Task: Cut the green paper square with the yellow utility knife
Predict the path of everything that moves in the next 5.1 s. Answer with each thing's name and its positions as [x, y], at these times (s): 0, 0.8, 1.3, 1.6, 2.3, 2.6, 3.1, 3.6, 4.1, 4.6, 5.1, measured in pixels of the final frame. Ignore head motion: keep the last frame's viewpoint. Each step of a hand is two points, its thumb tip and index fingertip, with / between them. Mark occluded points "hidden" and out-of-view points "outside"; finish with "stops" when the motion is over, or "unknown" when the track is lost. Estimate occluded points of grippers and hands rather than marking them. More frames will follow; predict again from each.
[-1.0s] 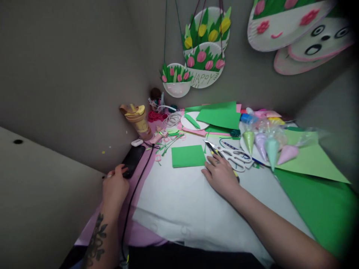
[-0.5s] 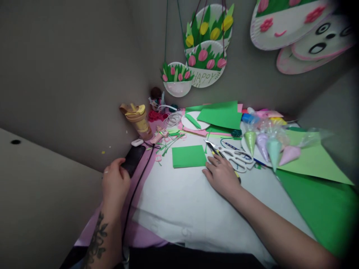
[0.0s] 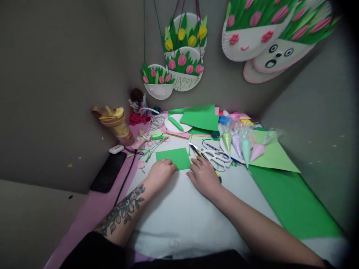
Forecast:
left hand: [173, 171]/[173, 172] [169, 173]/[170, 174] [170, 172]/[171, 173] [169, 169]/[169, 170] [159, 167]/[159, 171] [158, 167]/[158, 169] [169, 172]/[176, 169] [168, 173]/[175, 169] [156, 174]/[159, 174] [157, 161]/[165, 162] [166, 167]/[168, 168]
right hand: [189, 172]/[189, 167] [185, 170]/[186, 172] [186, 170]/[185, 172] [184, 167]/[184, 169] [191, 164]/[188, 164] [192, 164]/[188, 164] [193, 163]/[187, 162] [183, 171]/[177, 167] [194, 170]/[190, 166] [197, 165]/[191, 159] [177, 178]/[171, 169]

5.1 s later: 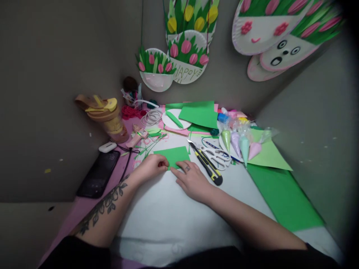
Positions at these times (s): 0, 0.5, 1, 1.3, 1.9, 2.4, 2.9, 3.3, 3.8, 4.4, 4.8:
white scissors: [211, 152] [211, 152] [211, 152] [211, 152] [211, 152] [211, 152] [211, 151] [209, 147] [202, 134] [203, 138] [203, 138]
white tag with blue lanyard: hidden hidden hidden hidden hidden hidden hidden hidden hidden [223, 156] [230, 154]
left hand: [165, 167]/[167, 169] [160, 168]/[165, 169] [156, 170]/[156, 170] [176, 167]/[175, 165] [180, 163]/[180, 166] [176, 161]/[176, 164] [173, 162]/[173, 166] stops
right hand: [177, 179]/[171, 169] [184, 174]/[181, 166] [197, 169]/[194, 162] [203, 164]/[204, 156] [209, 171]/[207, 165] [206, 163]/[204, 156] [213, 158]/[211, 153] [215, 153]/[217, 151] [204, 138]/[208, 138] [222, 161]/[225, 158] [236, 153]/[236, 158]

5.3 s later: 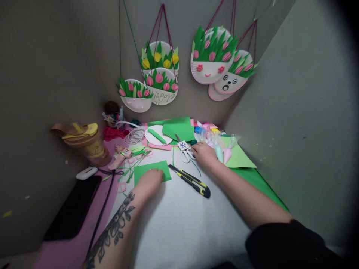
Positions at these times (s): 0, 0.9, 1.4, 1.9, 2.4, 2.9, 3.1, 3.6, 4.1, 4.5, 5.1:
small green paper square: [153, 168] [153, 169] [153, 169] [156, 162] [158, 165] stops
yellow and black utility knife: [191, 181] [191, 181] [192, 166] [195, 165] [194, 172] [195, 172] [195, 171] [193, 172] [196, 174] [194, 174] [197, 176]
left hand: [159, 178]/[160, 181] [159, 179]/[160, 181] [162, 176]/[163, 178] [166, 171]/[166, 174] [165, 174]/[169, 175] [166, 177]/[172, 177] [169, 177]/[173, 177] [169, 176]/[173, 176] [168, 176]/[172, 176] [168, 176]/[173, 176] [165, 176]/[173, 175]
right hand: [192, 149]/[193, 151] [192, 160]/[195, 157] [193, 171]/[193, 165] [197, 171]/[195, 162] [199, 175]/[192, 168] [199, 174]/[191, 168] [199, 174]/[191, 168] [198, 174]/[189, 168] [199, 176]/[191, 170] [197, 177]/[190, 171] [203, 180]/[197, 173]

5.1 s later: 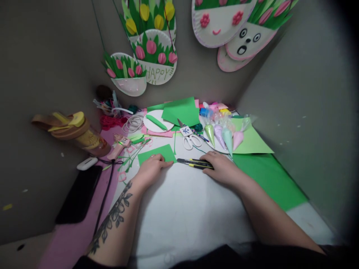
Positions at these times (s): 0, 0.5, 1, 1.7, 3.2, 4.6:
yellow and black utility knife: [199, 164] [205, 158] [205, 154] [199, 161] [202, 161] [200, 163]
right hand: [207, 168]/[200, 161] [204, 157]/[202, 153] [205, 152]/[206, 160] [211, 168]/[199, 156] [211, 161]/[198, 156] [209, 164]/[195, 159]

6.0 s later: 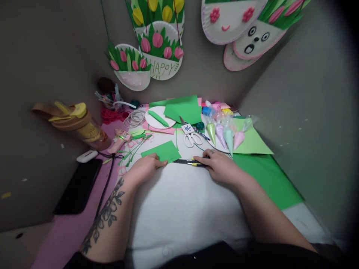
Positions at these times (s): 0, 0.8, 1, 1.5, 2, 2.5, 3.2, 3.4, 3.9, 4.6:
yellow and black utility knife: [196, 162] [196, 162] [197, 159] [197, 158] [196, 159] [195, 160] [193, 162] [192, 163] [190, 164] [191, 169]
left hand: [162, 164]/[166, 166] [158, 165]/[160, 166] [163, 165]/[164, 166] [157, 171]/[167, 168] [156, 172]/[167, 169] [156, 172]/[167, 168] [158, 172]/[167, 170] [164, 171]/[165, 173] unknown
right hand: [207, 163]/[193, 158] [207, 163]/[193, 158] [208, 161]/[194, 155] [209, 160]/[194, 154] [209, 161]/[194, 155] [208, 161]/[192, 156] [205, 163]/[190, 157] [203, 164]/[189, 158] [201, 167]/[187, 160] [203, 170]/[188, 164]

